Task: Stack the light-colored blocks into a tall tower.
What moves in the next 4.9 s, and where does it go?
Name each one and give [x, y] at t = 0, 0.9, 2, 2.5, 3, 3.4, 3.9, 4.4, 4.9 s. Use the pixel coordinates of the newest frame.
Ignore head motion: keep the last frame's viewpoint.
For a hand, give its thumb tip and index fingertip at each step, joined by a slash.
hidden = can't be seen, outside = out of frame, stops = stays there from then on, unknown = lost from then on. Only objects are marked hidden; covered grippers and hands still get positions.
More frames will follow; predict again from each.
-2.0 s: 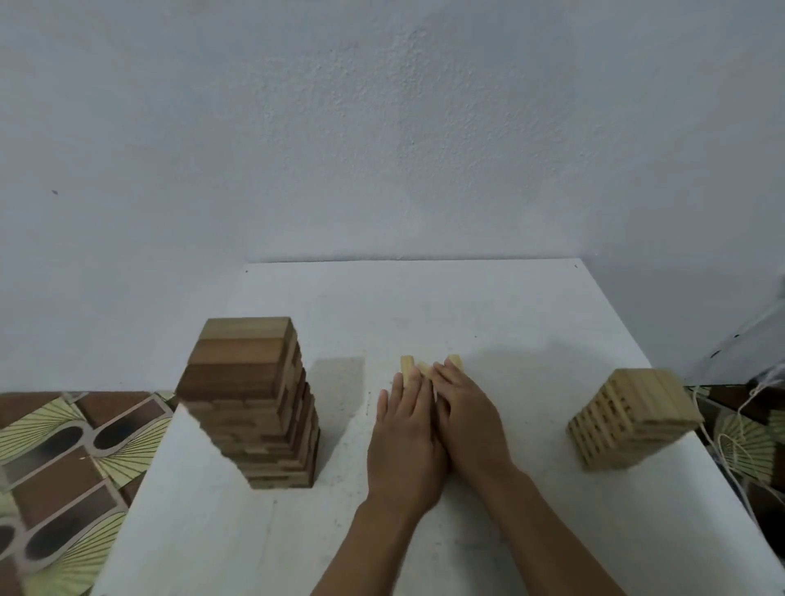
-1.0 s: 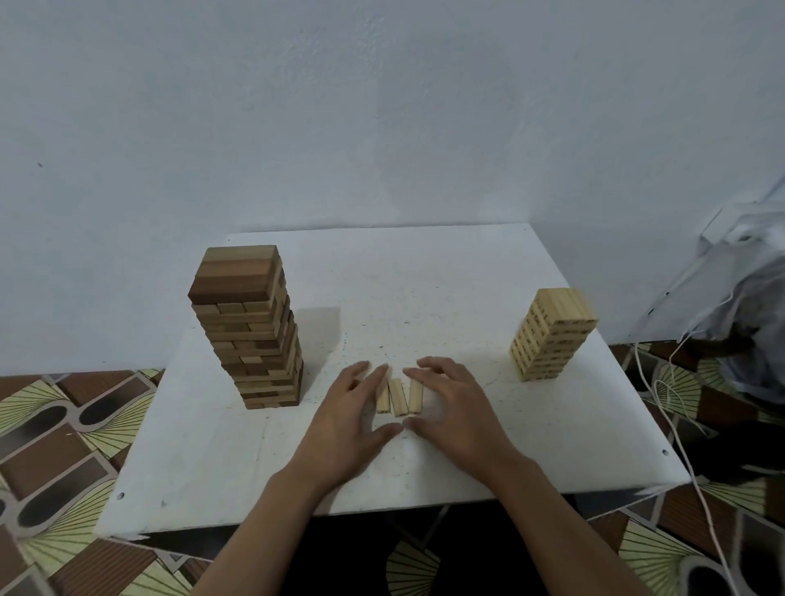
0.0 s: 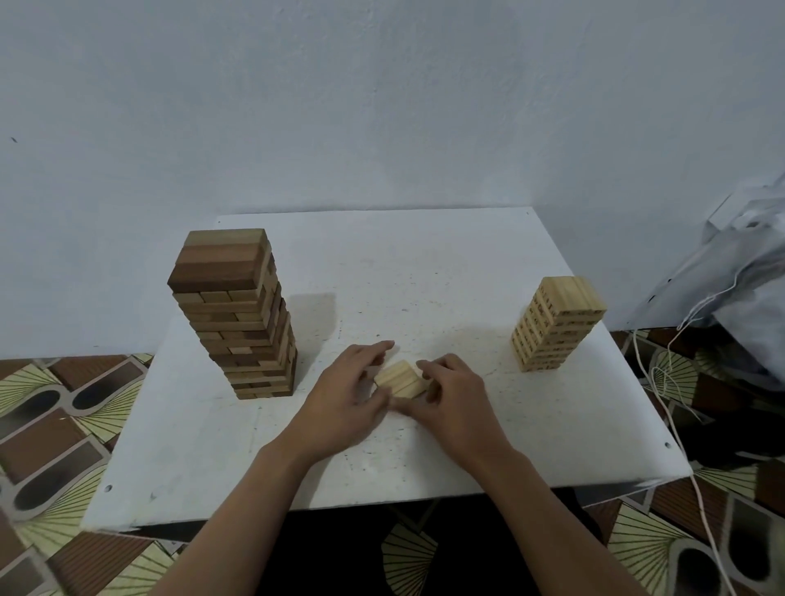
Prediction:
three light wooden blocks: [402, 381] [401, 386] [399, 386] [400, 387] [399, 386] [401, 387] [400, 389] [419, 358] [556, 270]
left hand: [389, 387]/[392, 338] [387, 408]/[365, 360] [386, 408]/[372, 367] [405, 410]/[387, 360] [401, 408]/[390, 367] [400, 408]/[393, 361] [397, 407]/[395, 371] [419, 384]/[409, 346] [566, 290]/[541, 255]
right hand: [387, 395]/[411, 366] [418, 409]/[431, 357] [416, 407]/[422, 361] [399, 412]/[406, 354] [400, 404]/[408, 360] [400, 404]/[407, 364] [406, 408]/[410, 367] [429, 377]/[429, 343] [580, 289]/[563, 251]

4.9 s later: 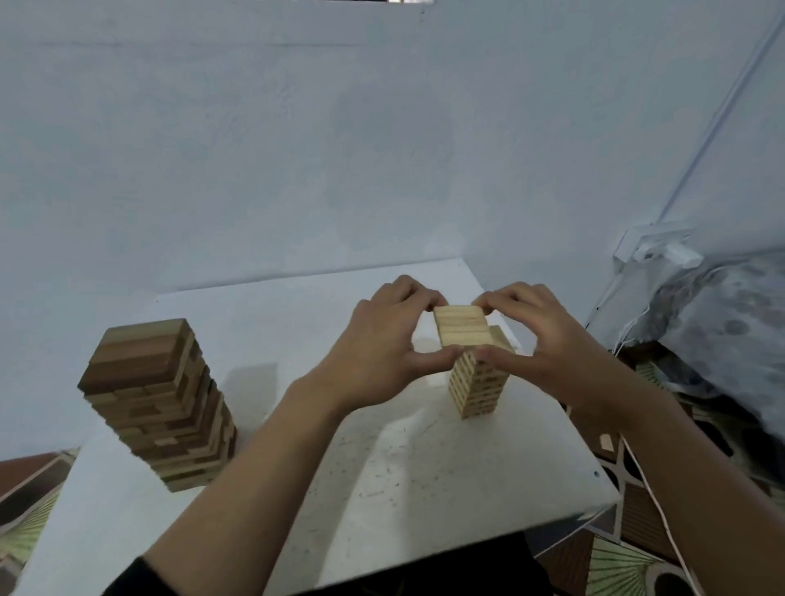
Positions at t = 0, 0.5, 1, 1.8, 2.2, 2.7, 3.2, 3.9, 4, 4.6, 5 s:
three light wooden blocks: [462, 326] [490, 332] [488, 338] stops
left hand: [465, 347]/[449, 314] [498, 346]/[475, 315] [496, 352]/[473, 321] [499, 354]/[471, 315] [465, 397]/[435, 352] [469, 416]/[443, 372] [472, 414]/[454, 379] [473, 413]/[458, 382] [474, 413]/[459, 381] [474, 415]/[461, 388] [474, 415]/[460, 390]
right hand: [478, 344]/[467, 308] [502, 347]/[492, 315] [503, 353]/[490, 316] [510, 354]/[497, 307] [541, 375]/[524, 362] [496, 420]/[484, 374] [491, 413]/[473, 372] [487, 414]/[473, 376] stops

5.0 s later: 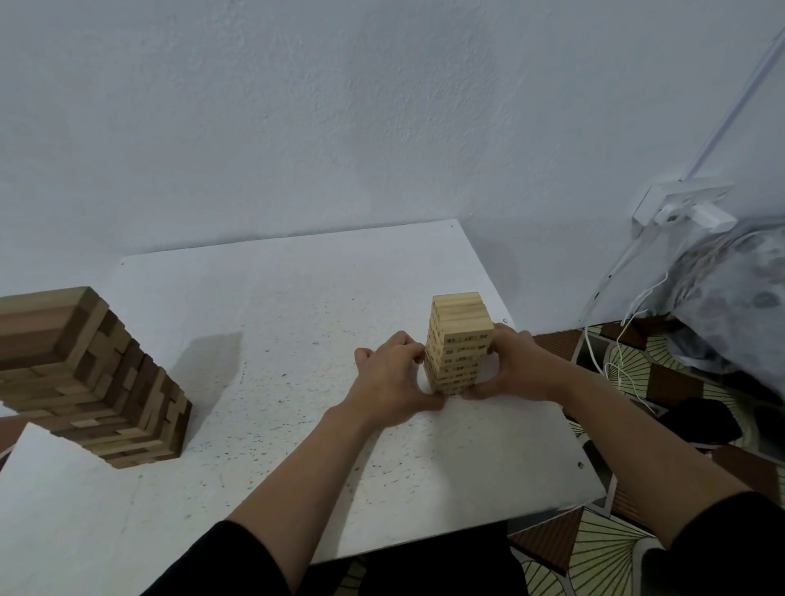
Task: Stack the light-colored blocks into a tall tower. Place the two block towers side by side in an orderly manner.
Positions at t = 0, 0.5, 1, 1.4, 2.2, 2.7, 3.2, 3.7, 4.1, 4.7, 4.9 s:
three light wooden blocks: [462, 313] [460, 315] [438, 316] [411, 319] [328, 333] [284, 342] [265, 345] [260, 345] [248, 349] stops
light wooden block tower: [457, 347] [456, 347] [434, 349] [409, 352] [335, 366] [295, 374] [281, 376] [279, 377] [278, 376] [262, 381] [261, 381]
left hand: [447, 397]/[434, 369] [447, 396]/[434, 365] [429, 396]/[417, 365] [405, 398]/[397, 363] [331, 418]/[332, 374] [293, 429]/[294, 383] [277, 434]/[283, 393] [266, 446]/[265, 402] [224, 433]/[215, 380] [224, 417]/[216, 366] [230, 422]/[221, 369]
right hand: [458, 392]/[448, 354] [455, 397]/[442, 358] [434, 398]/[424, 361] [409, 400]/[402, 361] [342, 411]/[337, 372] [302, 422]/[300, 385] [283, 425]/[288, 388] [282, 423]/[289, 387] [301, 419]/[308, 360] [275, 401]/[287, 352] [271, 401]/[285, 352]

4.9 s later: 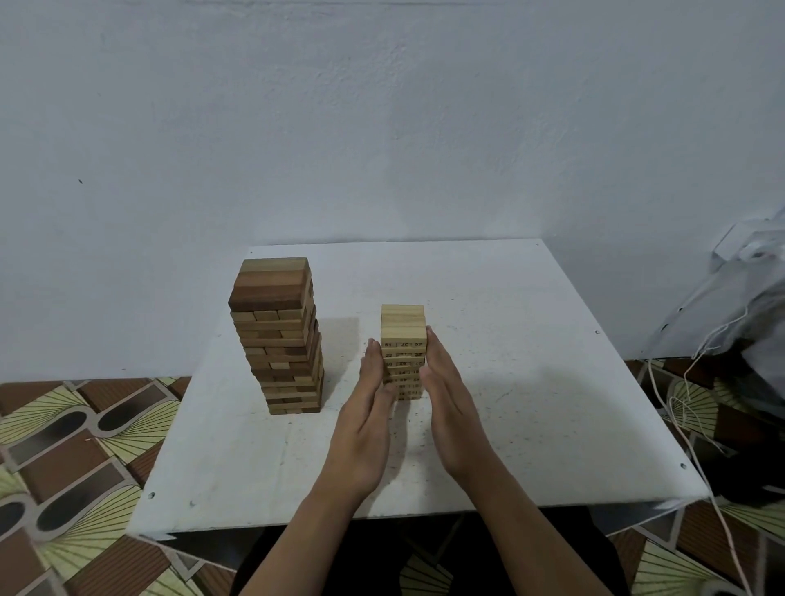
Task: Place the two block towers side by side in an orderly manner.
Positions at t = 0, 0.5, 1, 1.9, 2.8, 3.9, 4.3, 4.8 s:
left hand: [384, 381]/[375, 338] [384, 382]/[375, 338] [385, 376]/[377, 322] [375, 339]/[371, 306] [371, 338]/[379, 304] [371, 352]/[369, 320] [342, 410]/[371, 416] [218, 393]/[248, 415]
right hand: [423, 367]/[422, 332] [422, 369]/[423, 332] [430, 355]/[430, 316] [430, 345]/[429, 310] [427, 341]/[426, 307] [443, 345]/[438, 319] [447, 385]/[433, 410] [334, 400]/[326, 372]

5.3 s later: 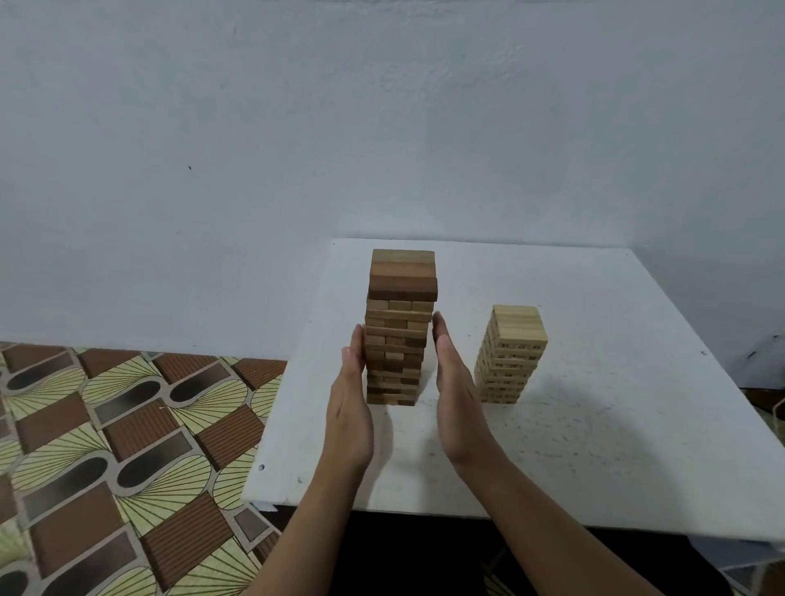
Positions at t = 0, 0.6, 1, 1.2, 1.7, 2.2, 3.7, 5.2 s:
left hand: [344, 350]/[361, 319] [348, 353]/[369, 323] [352, 354]/[375, 325] [352, 352]/[377, 326] [346, 354]/[360, 328] [351, 354]/[378, 330] [356, 362]/[392, 351] [352, 281]/[374, 252]
right hand: [443, 338]/[435, 310] [427, 336]/[417, 310] [420, 336]/[416, 311] [418, 338]/[417, 311] [431, 347]/[427, 318] [425, 350]/[411, 323] [421, 356]/[396, 341] [433, 291]/[438, 258]

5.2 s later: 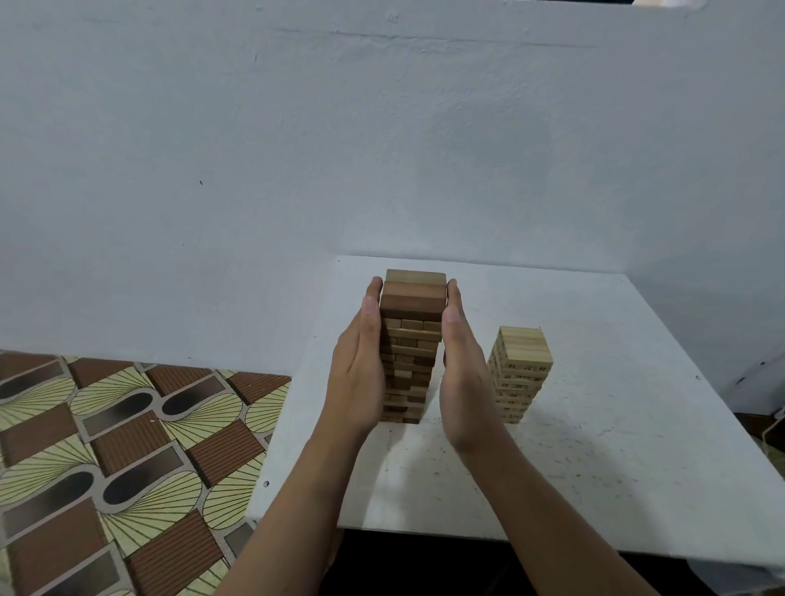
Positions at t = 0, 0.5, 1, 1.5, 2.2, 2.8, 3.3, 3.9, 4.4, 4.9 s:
left hand: [370, 300]/[390, 272] [373, 290]/[407, 274] [371, 291]/[399, 269] [335, 327]/[361, 314] [356, 367]/[400, 363] [358, 362]/[403, 367] [362, 363]/[404, 373] [364, 364]/[404, 374] [361, 362]/[397, 365] [357, 351]/[388, 327]
right hand: [448, 312]/[449, 279] [444, 305]/[444, 278] [447, 306]/[447, 280] [473, 328]/[460, 307] [440, 363]/[405, 351] [437, 362]/[394, 363] [434, 361]/[393, 359] [435, 362]/[395, 359] [438, 360]/[397, 361] [453, 336]/[431, 317]

